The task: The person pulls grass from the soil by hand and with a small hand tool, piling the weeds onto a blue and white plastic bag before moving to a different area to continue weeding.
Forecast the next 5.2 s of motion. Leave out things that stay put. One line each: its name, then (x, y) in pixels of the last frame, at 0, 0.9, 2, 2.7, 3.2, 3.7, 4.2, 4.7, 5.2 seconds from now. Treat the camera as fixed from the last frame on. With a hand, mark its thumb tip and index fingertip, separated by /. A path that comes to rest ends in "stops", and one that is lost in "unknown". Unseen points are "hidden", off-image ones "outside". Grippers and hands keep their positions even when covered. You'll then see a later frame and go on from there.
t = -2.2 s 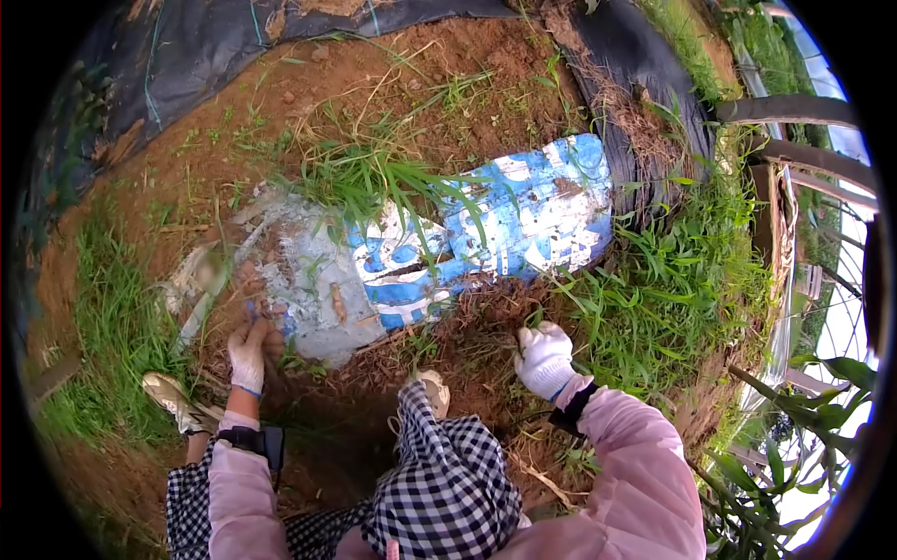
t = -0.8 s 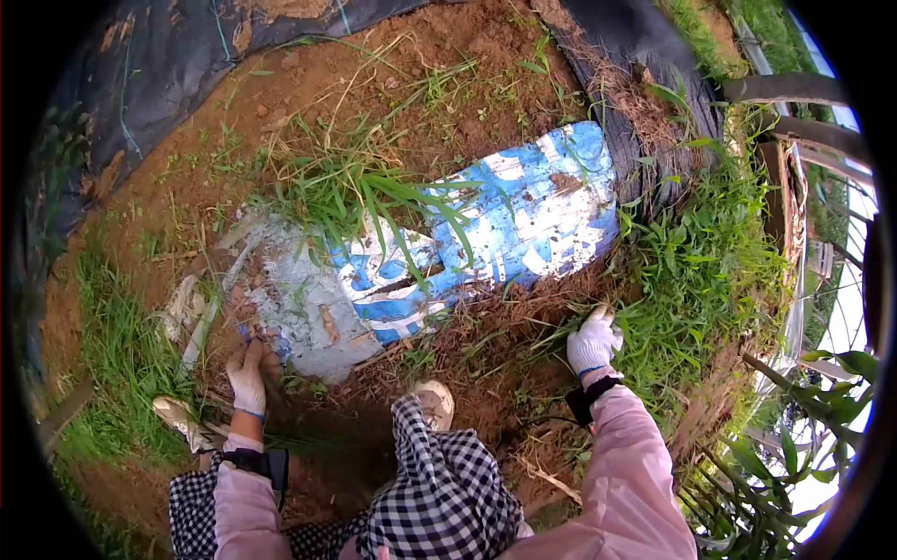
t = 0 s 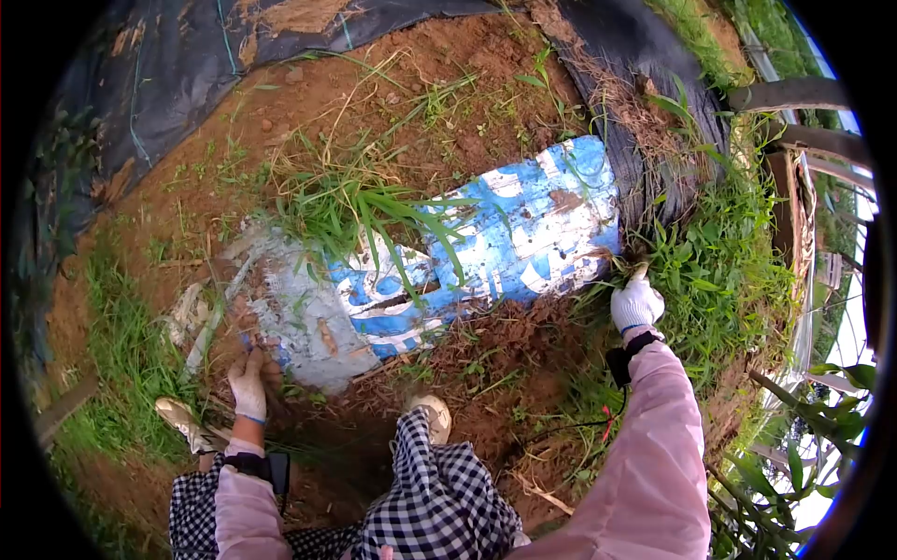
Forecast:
large bunch of long grass: (631, 273) (568, 327) (609, 305) (552, 348) (582, 349) (571, 376) (563, 380) (551, 400) (535, 385)
right hand: (620, 290)/(646, 266) (559, 368)/(572, 348) (605, 321)/(629, 305) (559, 383)/(562, 358) (581, 382)/(588, 377) (574, 398)/(582, 396) (575, 395)/(580, 398) (544, 412)/(562, 419) (524, 402)/(541, 397)

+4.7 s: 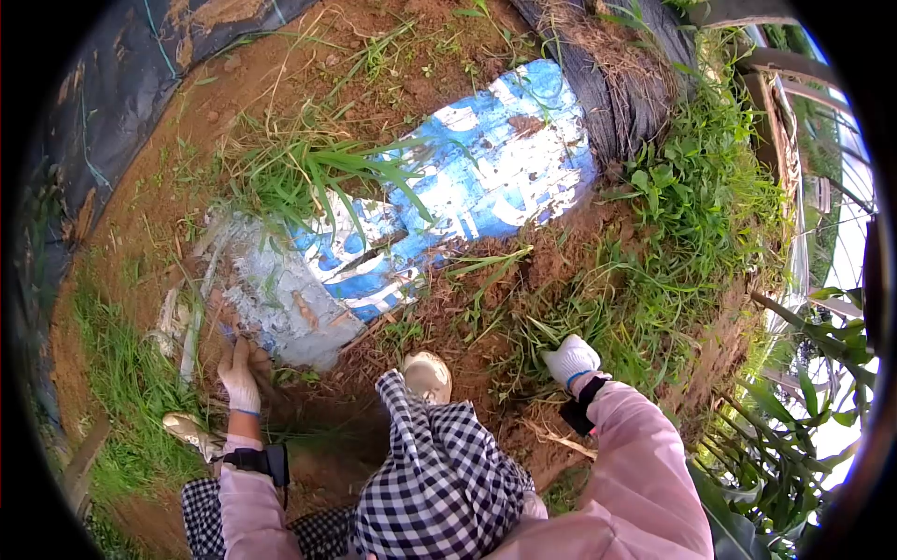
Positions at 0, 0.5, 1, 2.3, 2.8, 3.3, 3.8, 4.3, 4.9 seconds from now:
large bunch of long grass: (549, 339) (531, 325) (477, 320) (306, 113) stops
small bunch of grass: hidden hidden hidden (614, 316) (600, 344) (542, 378) (591, 377) (614, 296) (618, 320)
right hand: (545, 353)/(564, 357) (522, 345)/(539, 336) (491, 361)/(495, 337) (620, 312)/(616, 327) (608, 302)/(608, 321) (531, 372)/(546, 378) (602, 355)/(611, 361) (632, 287)/(643, 281) (627, 319)/(643, 316)

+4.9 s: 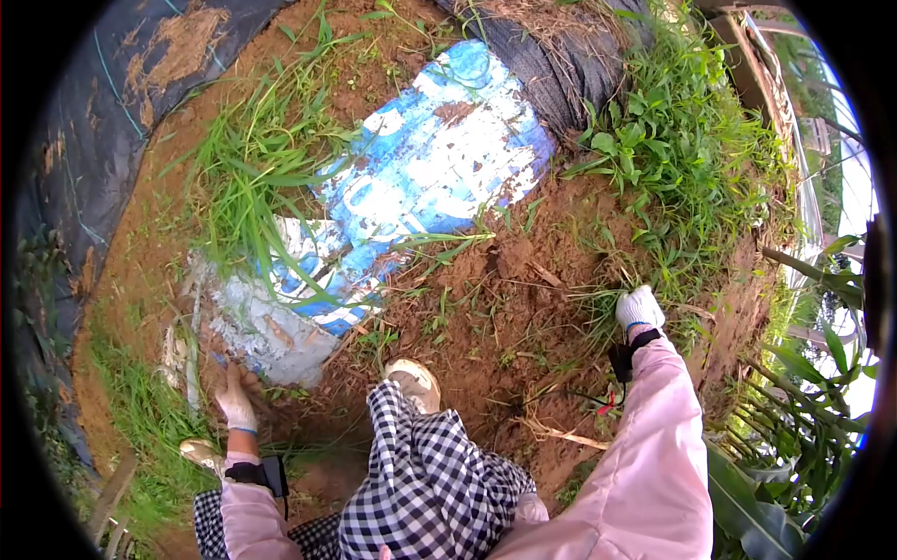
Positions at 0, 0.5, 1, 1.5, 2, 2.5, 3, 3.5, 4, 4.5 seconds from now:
small hand hoe: (216, 353) (123, 368) hidden (314, 190) (350, 149) (453, 92) (450, 92) (475, 92) (660, 97) (673, 124)
small bunch of grass: (614, 301) (514, 348) (471, 330) stops
handful of leafy weeds: hidden hidden (600, 139) (627, 112) (637, 145) (659, 106) (647, 118) (565, 259) (565, 257) (575, 256)
tall broadleaf weed: hidden hidden hidden (685, 94) (685, 94) (685, 94) (685, 94) (685, 94) (685, 94) (694, 76)
left hand: (229, 361)/(238, 372) (134, 367)/(148, 376) unknown
right hand: (623, 298)/(641, 293) (518, 372)/(529, 340) (620, 297)/(640, 305) (610, 139)/(631, 117) (634, 152)/(632, 162) (649, 113)/(681, 105) (646, 136)/(645, 137) (571, 281)/(577, 280) (594, 246)/(593, 266) (614, 242)/(603, 264)

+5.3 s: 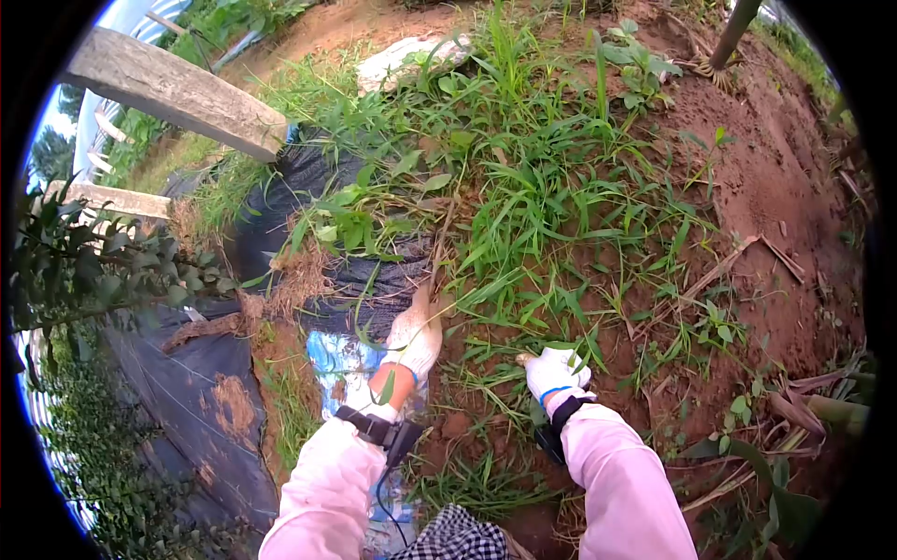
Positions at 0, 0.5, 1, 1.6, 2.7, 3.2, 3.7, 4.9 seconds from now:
small hand hoe: (436, 266) (425, 186) (446, 238) (405, 237) (478, 290) (435, 131) (469, 147) (465, 161)
tall broadleaf weed: (357, 213) (337, 245) (337, 245) (376, 284) (375, 353) stops
left hand: (432, 307)/(426, 291) (432, 203)/(426, 200) (447, 262)/(442, 252) (401, 282)/(398, 257) (475, 317)/(478, 308) (438, 175)/(429, 156) (477, 179)/(467, 152) (470, 194)/(462, 174)

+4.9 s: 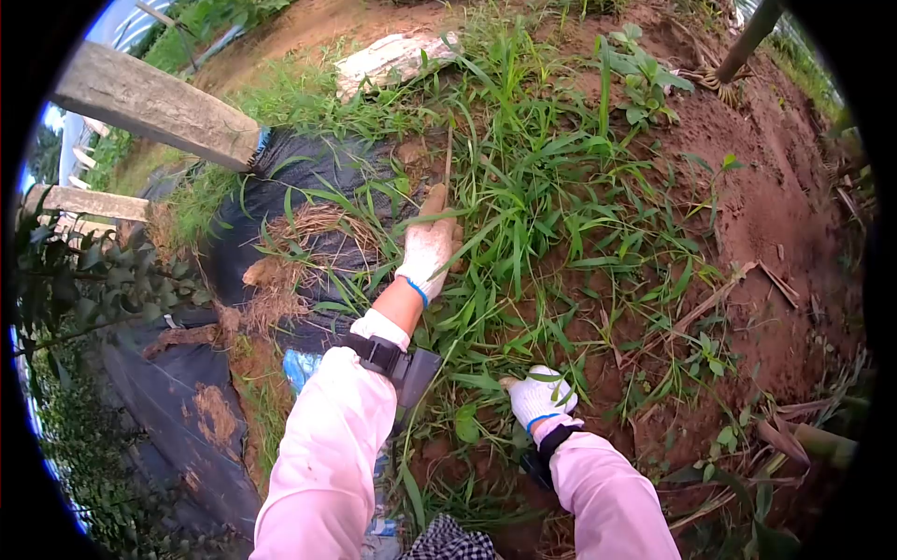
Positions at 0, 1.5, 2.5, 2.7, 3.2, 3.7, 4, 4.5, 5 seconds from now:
small hand hoe: (447, 175) (452, 192) (382, 348) (450, 197) (489, 220) (492, 234) (489, 268) (519, 264) (398, 325)
left hand: (452, 213)/(444, 189) (458, 249)/(452, 216) (377, 406)/(374, 368) (450, 253)/(445, 215) (491, 268)/(486, 236) (492, 283)/(480, 253) (481, 325)/(476, 285) (506, 315)/(502, 280) (393, 377)/(390, 337)

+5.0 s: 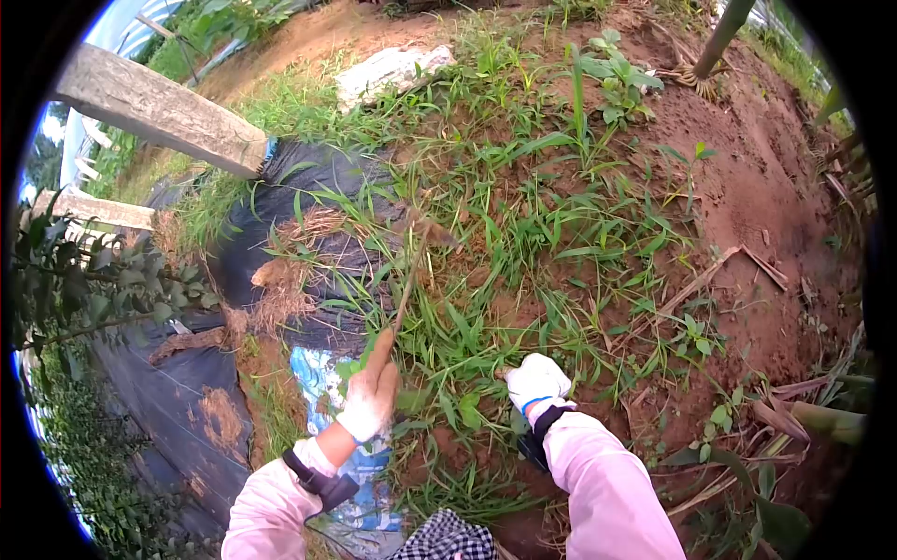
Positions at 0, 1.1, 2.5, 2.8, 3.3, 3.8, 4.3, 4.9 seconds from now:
small hand hoe: (399, 315) (458, 124) (461, 176) (505, 177) (516, 159) (526, 197) (507, 290) (358, 356)
handful of leafy weeds: (510, 375) (515, 378) (516, 376) (516, 376) (517, 376) (519, 374) (521, 368) (521, 408)
tuft of short grass: hidden hidden hidden hidden hidden (633, 258) (633, 258) (645, 242)
left hand: (395, 363)/(392, 326) (460, 156)/(449, 129) (465, 222)/(458, 193) (509, 225)/(502, 202) (520, 201)/(513, 176) (525, 242)/(520, 208) (497, 344)/(495, 307) (357, 401)/(352, 369)
right hand: (498, 372)/(527, 376) (503, 370)/(527, 376) (505, 368)/(526, 374) (509, 368)/(525, 375) (506, 369)/(526, 373) (501, 369)/(522, 365) (501, 367)/(520, 362) (649, 275)/(661, 215)

